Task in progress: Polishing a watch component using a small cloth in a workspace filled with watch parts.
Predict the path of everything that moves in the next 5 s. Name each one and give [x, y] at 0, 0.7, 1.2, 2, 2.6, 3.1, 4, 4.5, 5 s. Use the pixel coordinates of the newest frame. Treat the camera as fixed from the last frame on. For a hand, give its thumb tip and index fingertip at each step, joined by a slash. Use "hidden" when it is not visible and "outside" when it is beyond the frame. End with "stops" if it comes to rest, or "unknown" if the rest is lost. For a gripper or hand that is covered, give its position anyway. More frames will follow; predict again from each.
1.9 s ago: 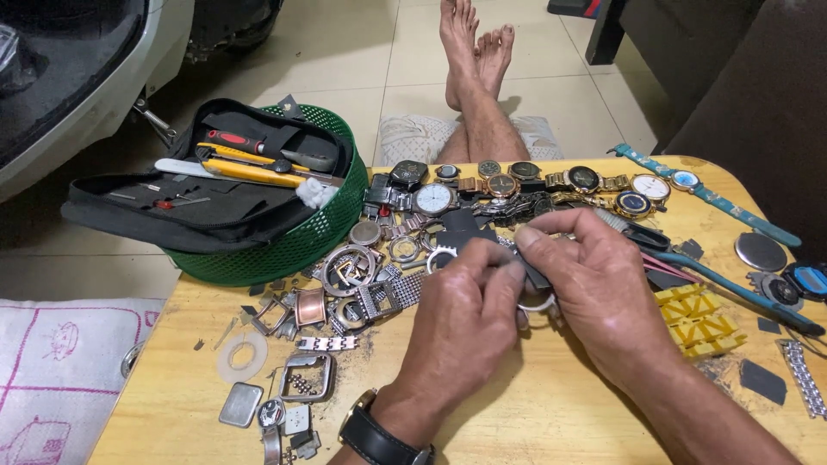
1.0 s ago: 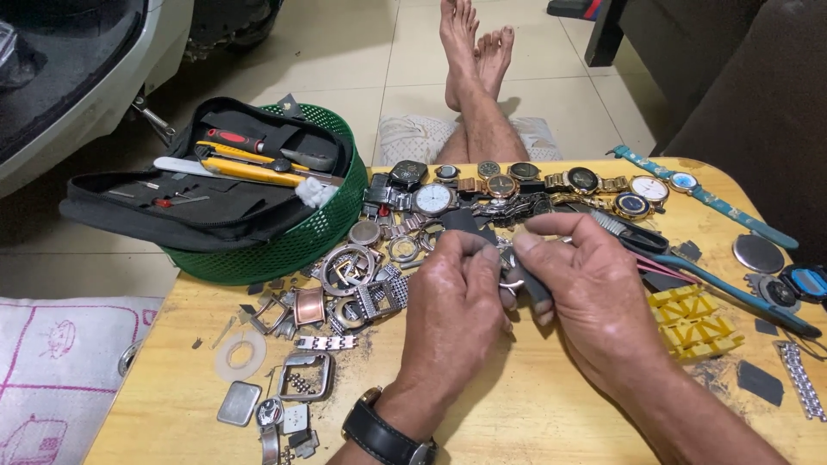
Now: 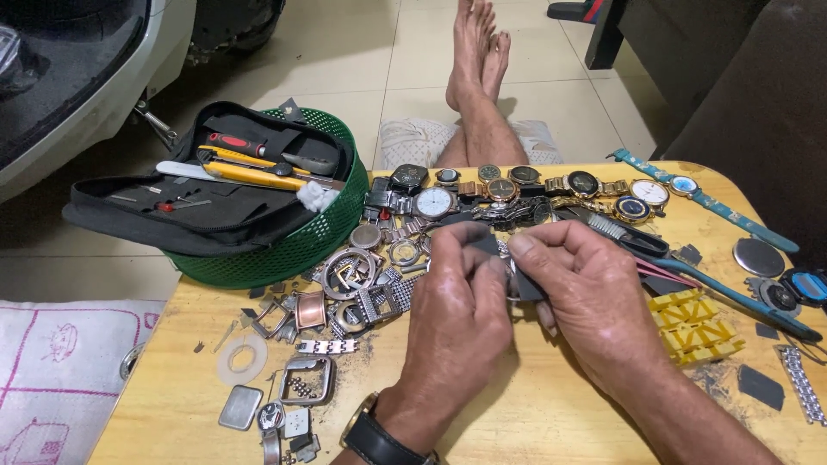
silver round watch case: [512, 276] [528, 294] [508, 275] [506, 270] [504, 265] [511, 272] [514, 271] [513, 285] [510, 284]
left hand: [494, 265]/[486, 229] [513, 280]/[518, 283] [496, 270]/[504, 269] [490, 265]/[502, 259] [489, 262]/[499, 255] [497, 266]/[507, 260] [504, 256]/[503, 237] [489, 269]/[491, 244] [500, 271]/[498, 253]
right hand: [524, 249]/[519, 244] [529, 247]/[528, 232] [524, 256]/[525, 222] [522, 248]/[526, 226] [523, 251]/[524, 235] [525, 240]/[533, 228] [536, 243]/[529, 234] [521, 253]/[523, 240] [523, 257]/[527, 228]

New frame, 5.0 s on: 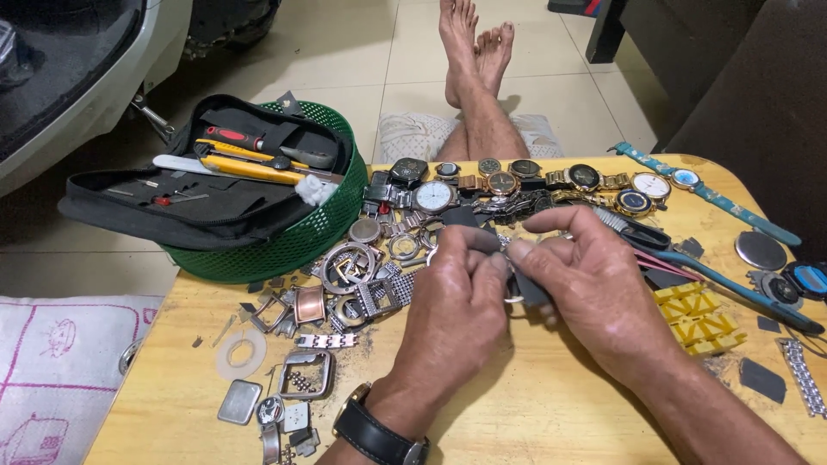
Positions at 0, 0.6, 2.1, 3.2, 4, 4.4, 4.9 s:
small dark gray polishing sheet: [530, 284] [527, 296] [532, 267] [530, 256] [527, 248] [527, 257] [535, 248]
left hand: [501, 266]/[499, 248] [489, 260]/[495, 251] [511, 266]/[518, 265] [495, 262]/[497, 259] [500, 262]/[507, 263] [492, 259]/[497, 254] [495, 262]/[498, 257]
right hand: [524, 252]/[528, 223] [518, 268]/[522, 226] [536, 241]/[546, 226] [521, 267]/[532, 222] [521, 254]/[529, 221] [516, 267]/[521, 225] [519, 253]/[532, 222]

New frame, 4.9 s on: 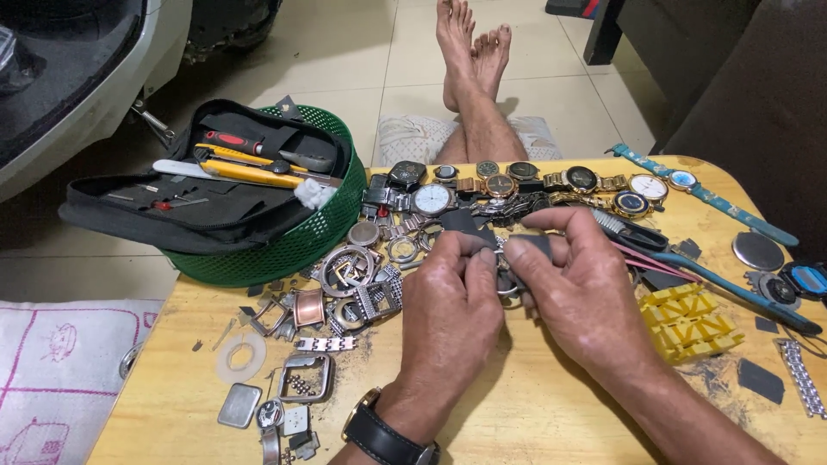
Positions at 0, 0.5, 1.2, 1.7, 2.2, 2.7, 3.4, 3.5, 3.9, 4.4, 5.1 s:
small dark gray polishing sheet: [531, 248] [525, 245] [521, 263] [518, 269] [520, 266] [525, 275] [515, 272] [534, 260] [512, 267] [518, 262] [522, 263]
left hand: [492, 263]/[494, 258] [492, 261]/[495, 261] [496, 264]/[501, 261] [497, 264]/[504, 263] [498, 265]/[511, 261] [489, 257]/[500, 261] [491, 263]/[496, 270] [486, 258]/[490, 262] [492, 258]/[490, 259] [494, 266]/[491, 240] [494, 269]/[506, 254]
right hand: [515, 254]/[528, 223] [508, 252]/[526, 218] [517, 243]/[525, 223] [512, 246]/[520, 228] [523, 241]/[526, 219] [519, 259]/[522, 224] [518, 259]/[523, 225] [510, 260]/[518, 226] [515, 255]/[521, 224] [519, 236]/[521, 220] [535, 238]/[511, 235]

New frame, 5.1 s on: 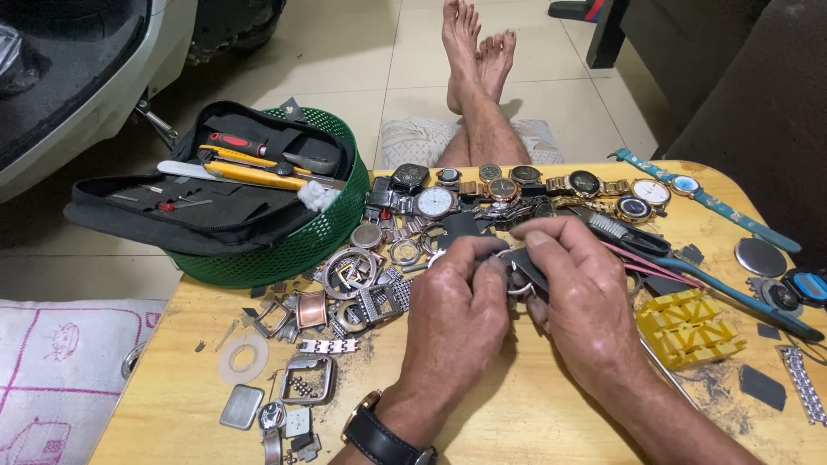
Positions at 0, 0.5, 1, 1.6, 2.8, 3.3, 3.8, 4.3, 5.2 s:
silver round watch case: [514, 271] [505, 264] [501, 260] [523, 277] [494, 259] [504, 265] [502, 266] [500, 268] [499, 261]
small dark gray polishing sheet: [525, 266] [510, 264] [511, 258] [531, 268] [516, 280] stops
left hand: [497, 271]/[509, 257] [499, 263]/[501, 253] [493, 261]/[495, 251] [516, 276]/[516, 267] [495, 259]/[486, 231] [499, 262]/[501, 252] [493, 261]/[503, 250] [492, 261]/[502, 250] [485, 256]/[495, 244]
right hand: [538, 241]/[514, 237] [516, 254]/[526, 238] [521, 249]/[524, 230] [531, 236]/[535, 218] [514, 250]/[524, 227] [523, 243]/[534, 228] [523, 242]/[527, 237] [515, 251]/[515, 248] [534, 250]/[527, 228]

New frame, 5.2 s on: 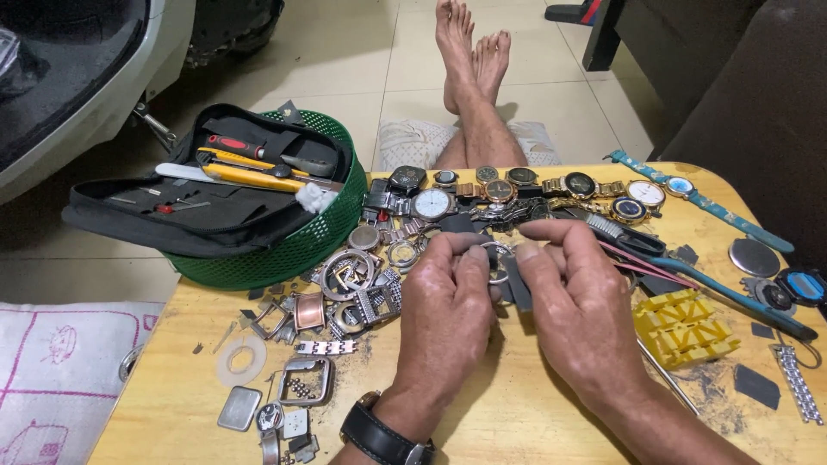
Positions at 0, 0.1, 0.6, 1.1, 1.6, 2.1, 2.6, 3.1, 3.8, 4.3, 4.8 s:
silver round watch case: [496, 264] [497, 265] [490, 264] [502, 268] [497, 268] [498, 271] [506, 273] [493, 266] [494, 265] [512, 271] [505, 274]
small dark gray polishing sheet: [518, 280] [517, 283] [507, 284] [517, 269] [508, 277] [509, 282] [517, 265] [506, 275] [506, 274] [525, 264] [514, 269]
left hand: [482, 258]/[492, 247] [482, 260]/[492, 246] [480, 258]/[489, 249] [497, 259]/[495, 257] [490, 258]/[504, 262] [489, 260]/[504, 269] [494, 264]/[510, 262] [482, 258]/[496, 245] [486, 259]/[499, 253] [506, 272]/[507, 241] [493, 263]/[504, 263]
right hand: [530, 252]/[524, 230] [528, 259]/[523, 235] [510, 264]/[513, 255] [524, 246]/[530, 238] [519, 249]/[523, 245] [516, 257]/[522, 251] [528, 240]/[537, 235] [519, 249]/[524, 247] [517, 248]/[526, 242] [536, 243]/[541, 230] [525, 256]/[524, 237]

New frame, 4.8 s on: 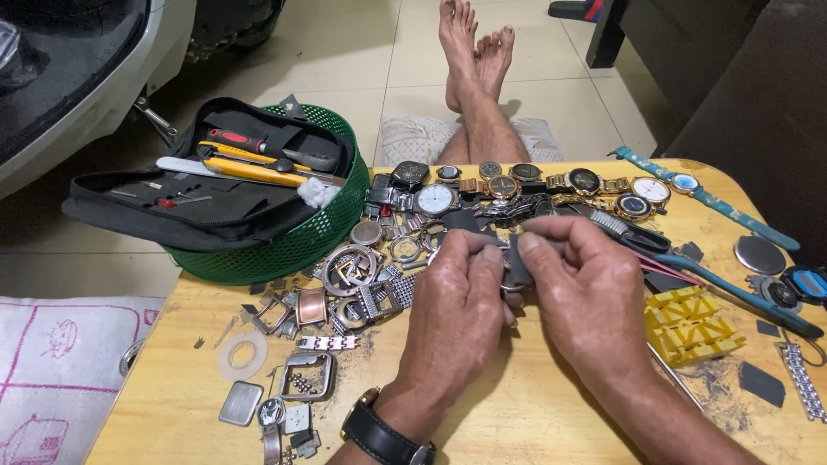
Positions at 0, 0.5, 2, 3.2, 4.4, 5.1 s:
silver round watch case: [508, 269] [499, 262] [494, 259] stops
left hand: [496, 257]/[507, 258] [492, 258]/[496, 247] [488, 251]/[497, 255] [480, 249]/[489, 258] [481, 252]/[494, 265] [476, 251]/[487, 257]

